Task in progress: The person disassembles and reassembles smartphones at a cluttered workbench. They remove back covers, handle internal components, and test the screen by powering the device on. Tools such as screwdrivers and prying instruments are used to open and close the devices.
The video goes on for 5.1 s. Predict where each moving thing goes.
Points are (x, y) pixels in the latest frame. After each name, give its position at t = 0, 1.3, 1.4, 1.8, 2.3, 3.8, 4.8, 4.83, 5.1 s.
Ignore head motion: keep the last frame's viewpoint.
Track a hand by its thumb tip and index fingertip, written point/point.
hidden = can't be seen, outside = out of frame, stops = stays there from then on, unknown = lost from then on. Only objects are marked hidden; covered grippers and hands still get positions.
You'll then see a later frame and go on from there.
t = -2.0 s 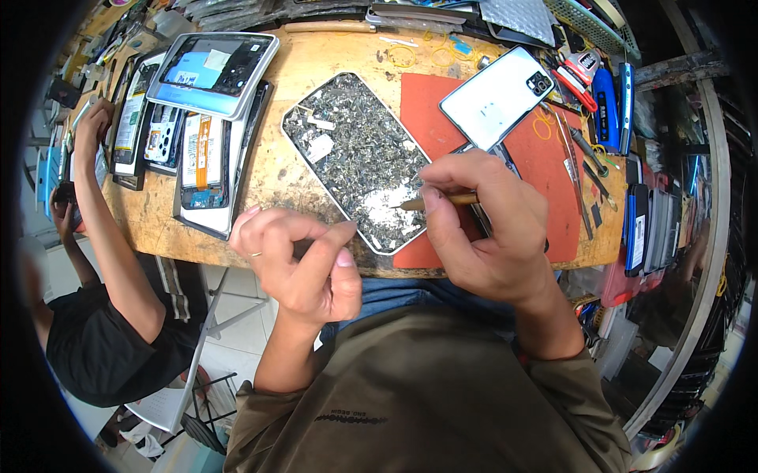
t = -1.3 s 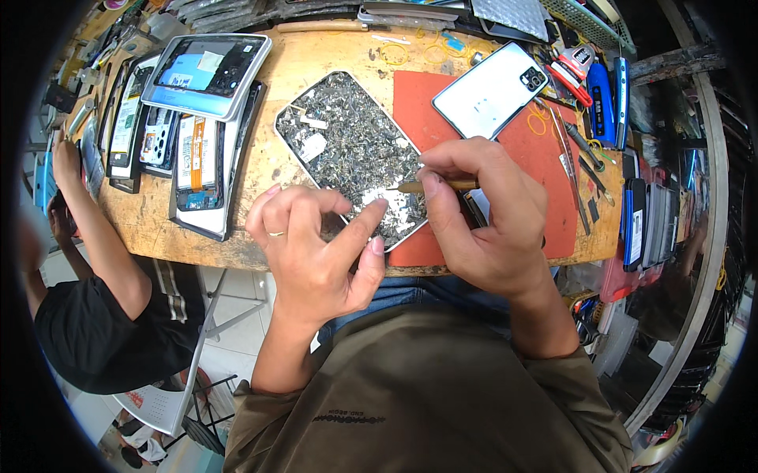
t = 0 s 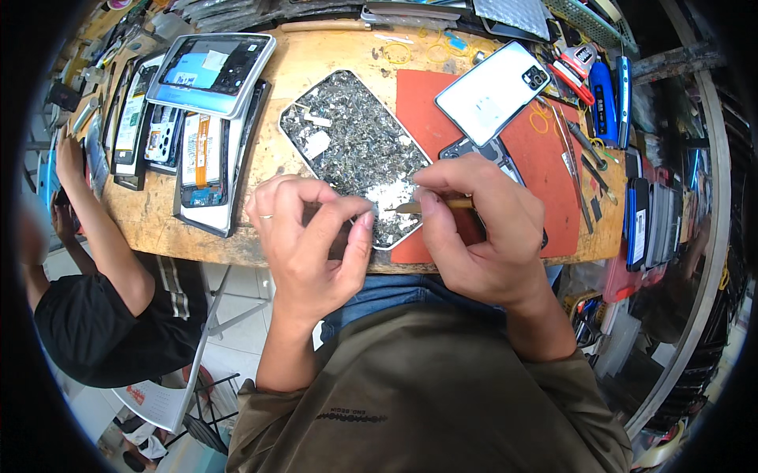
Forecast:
brass precision screwdriver: (443, 205) (467, 197) (458, 207) (437, 221) (442, 218) (444, 220) (457, 199) stops
left hand: (363, 221)/(359, 207) (365, 217)/(363, 206) (371, 220)/(365, 205) (374, 227)/(368, 213) (375, 224)/(368, 210) (373, 224)/(362, 211) (375, 231)/(363, 216) stops
right hand: (431, 194)/(422, 177) (460, 189)/(456, 171) (451, 201)/(448, 181) (430, 220)/(433, 198) (434, 216)/(441, 193) (437, 212)/(438, 196) (458, 186)/(462, 158) (459, 181)/(462, 155) (451, 175)/(454, 151)

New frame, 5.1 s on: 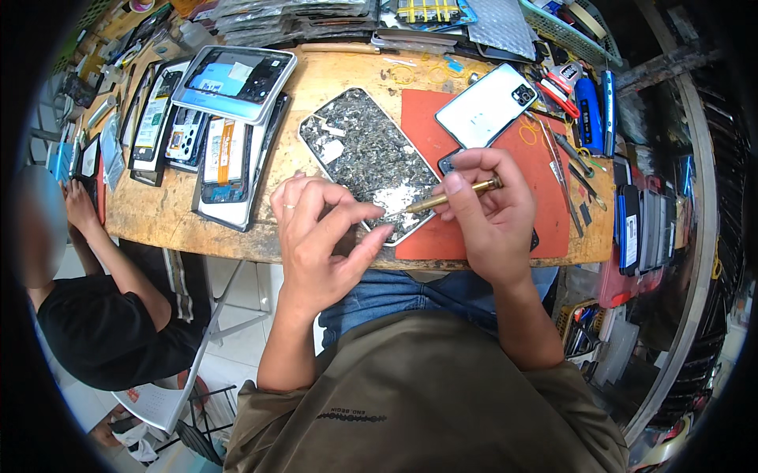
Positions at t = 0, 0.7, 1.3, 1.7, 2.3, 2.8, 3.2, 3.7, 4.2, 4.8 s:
brass precision screwdriver: (452, 195) (500, 195) (485, 197) (479, 192) (489, 186) (490, 192) (480, 190) (478, 191) (467, 187) (458, 186)
left hand: (380, 228)/(371, 214) (383, 228)/(382, 193) (402, 245)/(394, 212) (410, 249)/(401, 218) (412, 238)/(409, 201) (412, 249)/(403, 219) (397, 227)/(383, 197) (392, 238)/(382, 219) (391, 240)/(387, 222) (375, 221)/(370, 211)
right hand: (449, 175)/(451, 155) (501, 185)/(509, 167) (480, 189)/(484, 169) (474, 185)/(479, 164) (489, 178)/(497, 159) (484, 182)/(492, 163) (475, 182)/(481, 162) (473, 181)/(480, 162) (463, 180)/(465, 159) (453, 182)/(458, 161)

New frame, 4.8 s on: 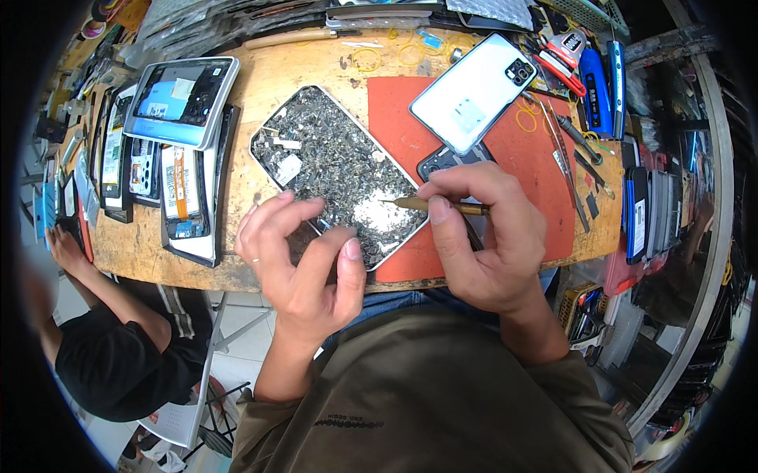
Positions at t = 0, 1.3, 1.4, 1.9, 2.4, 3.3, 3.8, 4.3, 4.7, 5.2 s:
brass precision screwdriver: (442, 206) (430, 267) (427, 270) (582, 293) (550, 293) (526, 293) (563, 240) (588, 197) (600, 171) hidden
left hand: (352, 243)/(345, 233) (366, 240)/(360, 230) (365, 241)/(360, 230) (365, 256)/(328, 199) (324, 228)/(319, 208) (482, 275)/(504, 236) (479, 276)/(503, 236) (473, 276)/(492, 240) (466, 282)/(485, 279) (462, 284)/(483, 276)
right hand: (437, 199)/(439, 176) (427, 238)/(425, 225) (423, 243)/(422, 229) (531, 263)/(550, 239) (532, 289)/(539, 270) (518, 315)/(530, 276) (519, 315)/(523, 278) (533, 295)/(554, 245) (584, 171)/(609, 136) (534, 120)/(530, 108)

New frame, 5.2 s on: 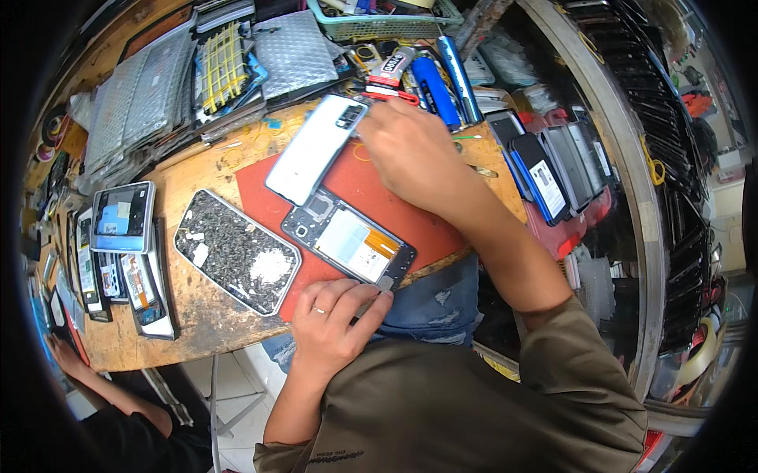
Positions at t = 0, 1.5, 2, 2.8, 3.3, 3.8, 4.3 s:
red and white glue tube: (392, 69) (392, 69) (417, 21) hidden hidden hidden hidden
slim brown screwdriver: hidden hidden hidden hidden (440, 216) (431, 259) (428, 258)
left hand: (372, 309)/(384, 296) (374, 303)/(380, 290) (374, 300)/(378, 289) (376, 299)/(382, 285) (384, 295)/(371, 273) (383, 295)/(374, 278) (387, 294)/(378, 277)
right hand: (381, 147)/(373, 140) (421, 145)/(412, 120) (414, 3)/outside (367, 45)/(366, 44) (432, 212)/(435, 199) (423, 264)/(420, 251) (431, 263)/(418, 255)

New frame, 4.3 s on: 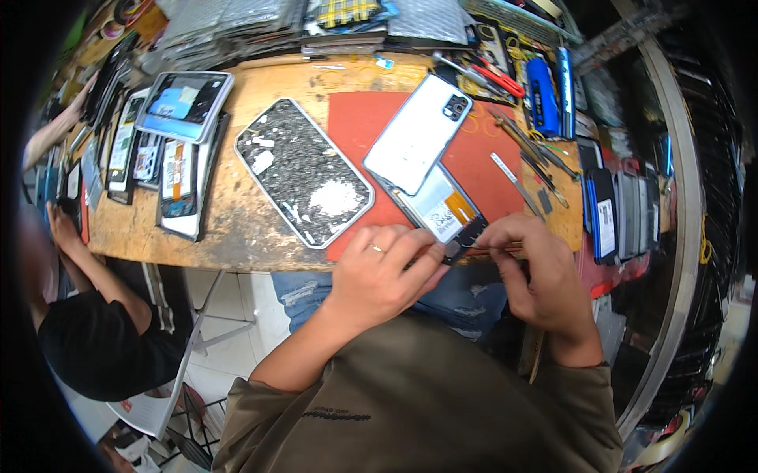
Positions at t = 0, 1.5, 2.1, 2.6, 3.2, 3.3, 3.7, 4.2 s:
slim brown screwdriver: (497, 246) (502, 246) (477, 264) (482, 264) (478, 269) (477, 271) (477, 269) (465, 269)
left hand: (435, 267)/(436, 248) (437, 268)/(437, 246) (437, 268)/(433, 245) (437, 265)/(434, 231) stops
right hand: (496, 252)/(492, 239) (491, 250)/(495, 234) (474, 274)/(470, 252) (479, 276)/(472, 252) (484, 282)/(469, 254) (483, 282)/(469, 254) (482, 276)/(472, 256) (465, 281)/(469, 269)

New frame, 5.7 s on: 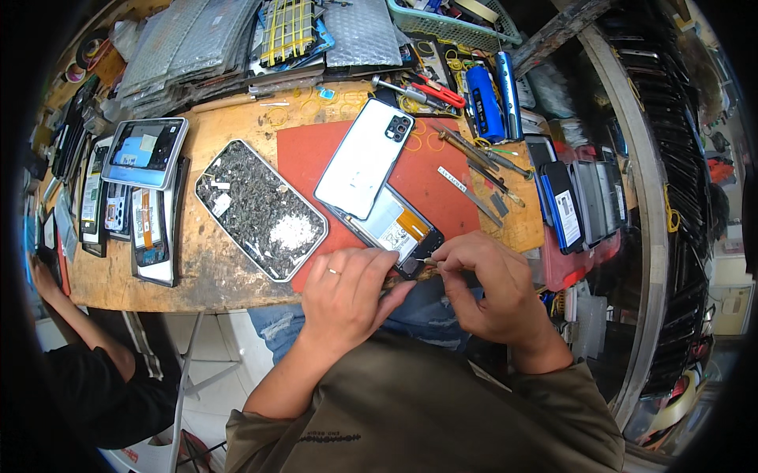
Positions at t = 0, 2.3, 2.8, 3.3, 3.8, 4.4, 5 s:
smartphone with exposed internals: (385, 222) (453, 172) (399, 36) (386, 66) (391, 64) (385, 69) (392, 62)
right hand: (444, 272)/(448, 261) (494, 134)/(429, 121) (437, 22)/(380, 8) (427, 52)/(370, 38) (433, 51)/(377, 37) (430, 55)/(370, 41) (433, 48)/(374, 34)

